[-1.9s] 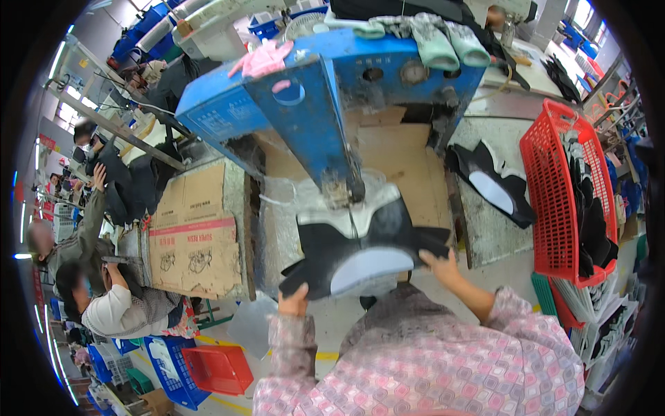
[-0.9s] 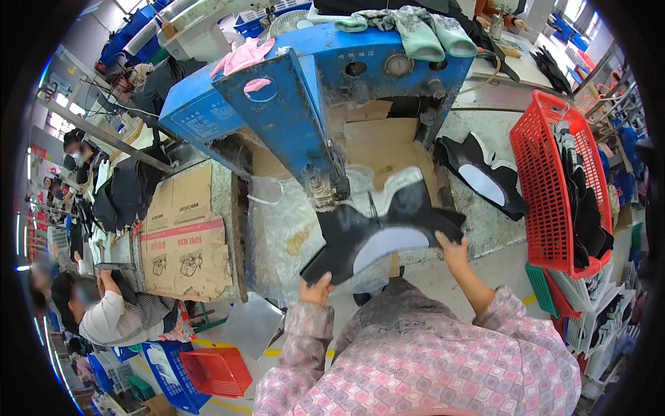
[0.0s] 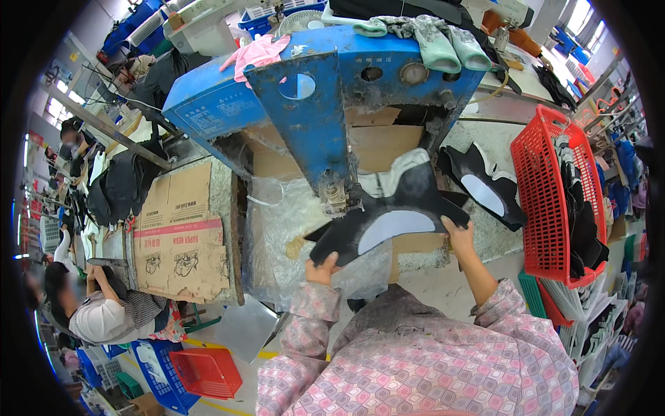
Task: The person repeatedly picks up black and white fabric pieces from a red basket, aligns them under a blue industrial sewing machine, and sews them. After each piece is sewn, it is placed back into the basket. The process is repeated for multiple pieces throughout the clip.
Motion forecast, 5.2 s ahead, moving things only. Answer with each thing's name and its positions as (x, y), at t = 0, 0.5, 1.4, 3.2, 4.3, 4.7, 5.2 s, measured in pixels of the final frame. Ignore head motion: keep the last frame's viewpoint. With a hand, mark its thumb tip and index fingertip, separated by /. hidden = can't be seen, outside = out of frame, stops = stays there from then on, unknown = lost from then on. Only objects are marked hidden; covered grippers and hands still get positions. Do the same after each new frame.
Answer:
black and white fabric shoe upper: (389, 212) (351, 217) (356, 222) (379, 239) (410, 239) (419, 261) (374, 218)
left hand: (330, 265)/(324, 254) (307, 258)/(296, 251) (294, 258)/(293, 261) (355, 265)/(373, 253) (365, 230)/(375, 220) (374, 254)/(389, 247) (278, 226)/(303, 217)
right hand: (443, 221)/(450, 217) (416, 221)/(427, 216) (418, 233)/(429, 218) (423, 293)/(422, 275) (442, 285)/(435, 285) (463, 302)/(453, 303) (435, 231)/(439, 226)

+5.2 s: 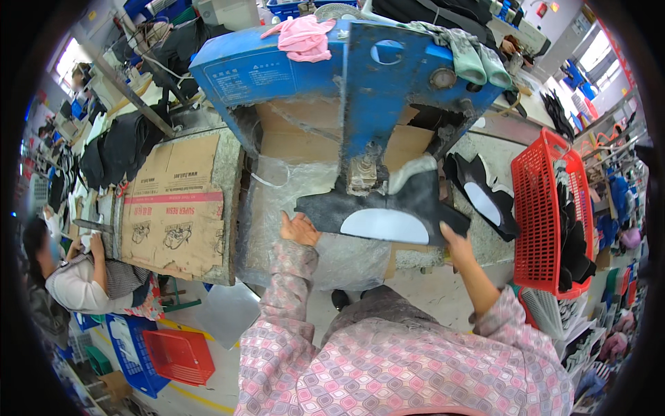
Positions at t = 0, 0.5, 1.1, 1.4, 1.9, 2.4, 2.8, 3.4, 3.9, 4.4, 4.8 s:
black and white fabric shoe upper: (381, 209) (367, 183) (354, 196) (347, 200) (354, 215) (309, 264) (335, 265) (320, 260) (306, 276) (310, 263) (303, 254)
left hand: (282, 206)/(310, 200) (253, 196)/(278, 200) (244, 216)/(272, 212) (258, 208)/(275, 213) (288, 248)/(300, 237) (278, 317)/(278, 301) (303, 315)/(300, 309) (285, 318)/(288, 299) (272, 341)/(273, 325) (287, 325)/(288, 298) (282, 316)/(283, 292)
right hand: (439, 229)/(441, 226) (416, 190)/(427, 190) (403, 187)/(401, 187) (405, 176)/(406, 178) (420, 183)/(405, 184) (342, 245)/(333, 242) (368, 246)/(361, 242) (355, 240)/(347, 238) (337, 258)/(327, 256) (341, 250)/(328, 249) (335, 243)/(320, 242)

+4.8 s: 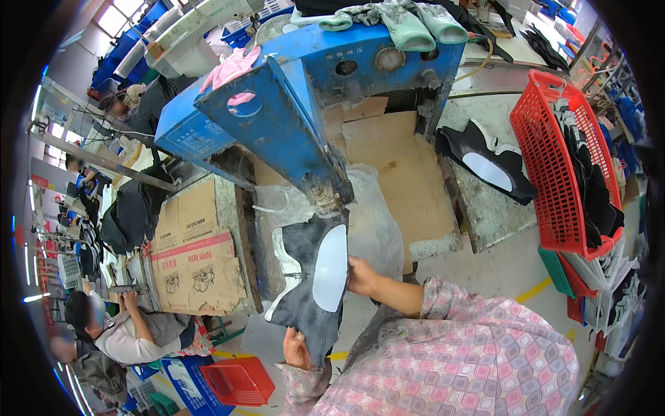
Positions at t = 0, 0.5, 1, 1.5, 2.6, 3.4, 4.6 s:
black and white fabric shoe upper: (311, 274) (316, 266) (308, 266) (321, 245) (573, 250) (611, 207) (601, 208)
left hand: (301, 335)/(300, 313) (314, 333)/(310, 311) (309, 320)/(307, 300) (320, 297)/(317, 275) (508, 275)/(507, 269) (603, 208)/(595, 222) (466, 148)/(451, 139)
right hand: (341, 255)/(327, 257) (358, 250)/(337, 254) (362, 243)/(335, 251) (383, 227)/(351, 232) (589, 300)/(585, 264) (629, 263)/(625, 246) (501, 199)/(514, 174)

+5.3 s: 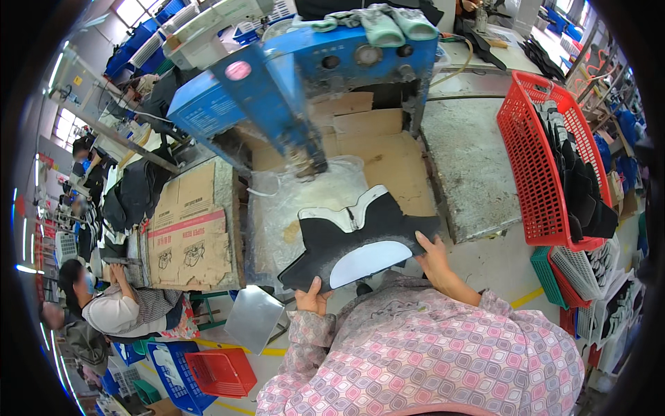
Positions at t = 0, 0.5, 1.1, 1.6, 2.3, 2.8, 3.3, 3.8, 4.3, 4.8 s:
black and white fabric shoe upper: (361, 241) (357, 231) (375, 224) (363, 215) (358, 219) (347, 218) (322, 223) (304, 238) (288, 237) (297, 253)
left hand: (318, 279)/(315, 269) (322, 271)/(320, 263) (336, 260)/(342, 252) (328, 259)/(331, 249) (322, 267)/(316, 260) (307, 263)/(303, 252) (271, 255)/(275, 247) (254, 275)/(258, 267) (244, 283)/(247, 274) (256, 282)/(256, 276)
right hand: (420, 233)/(420, 230) (414, 237)/(418, 223) (432, 234)/(434, 229) (423, 218)/(424, 219) (412, 222)/(413, 216) (403, 222)/(407, 206) (381, 229)/(382, 222) (368, 242)/(367, 230) (351, 234)/(357, 235) (353, 248)/(361, 238)

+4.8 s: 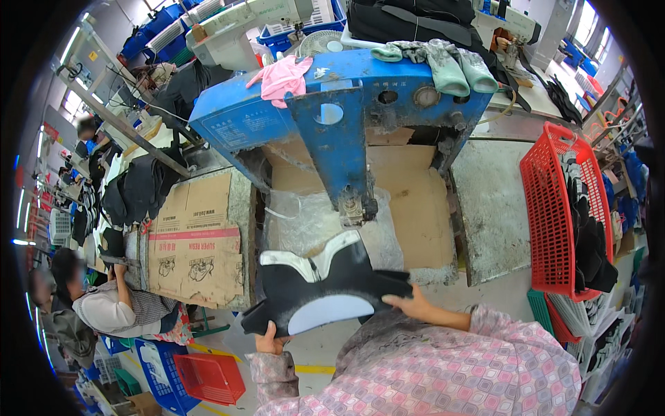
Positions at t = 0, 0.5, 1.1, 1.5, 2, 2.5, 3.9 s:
black and white fabric shoe upper: (324, 292) (331, 274) (330, 275) (325, 255) (352, 273) (374, 243) (342, 257)
left hand: (274, 313)/(273, 304) (277, 308)/(274, 295) (284, 297)/(284, 288) (274, 300)/(276, 290) (305, 296)/(308, 292) (328, 284)/(330, 275) (283, 290)/(293, 283)
right hand: (378, 289)/(384, 276) (389, 284)/(392, 283) (383, 275)/(386, 263) (381, 261)/(383, 258) (413, 267)/(420, 249) (438, 249)/(449, 236) (399, 269)/(399, 262)

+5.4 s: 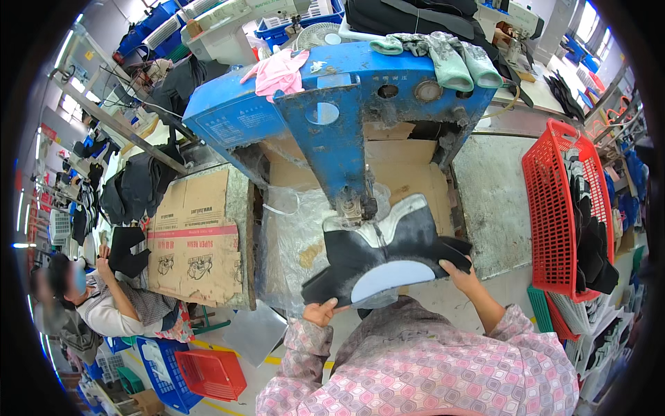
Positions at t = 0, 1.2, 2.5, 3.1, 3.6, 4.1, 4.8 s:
black and white fabric shoe upper: (388, 259) (388, 251) (330, 251) (357, 230) (390, 247) (417, 260) (429, 263)
left hand: (332, 292)/(337, 285) (338, 290)/(340, 294) (284, 288)/(280, 276) (297, 252)/(300, 241) (378, 261)/(376, 249) (394, 273)/(401, 262) (398, 252)/(402, 245)
right hand: (437, 256)/(440, 253) (440, 246)/(439, 243) (387, 250)/(402, 245) (423, 233)/(421, 226) (447, 288)/(447, 280) (468, 318)/(470, 307) (473, 316)/(477, 297)

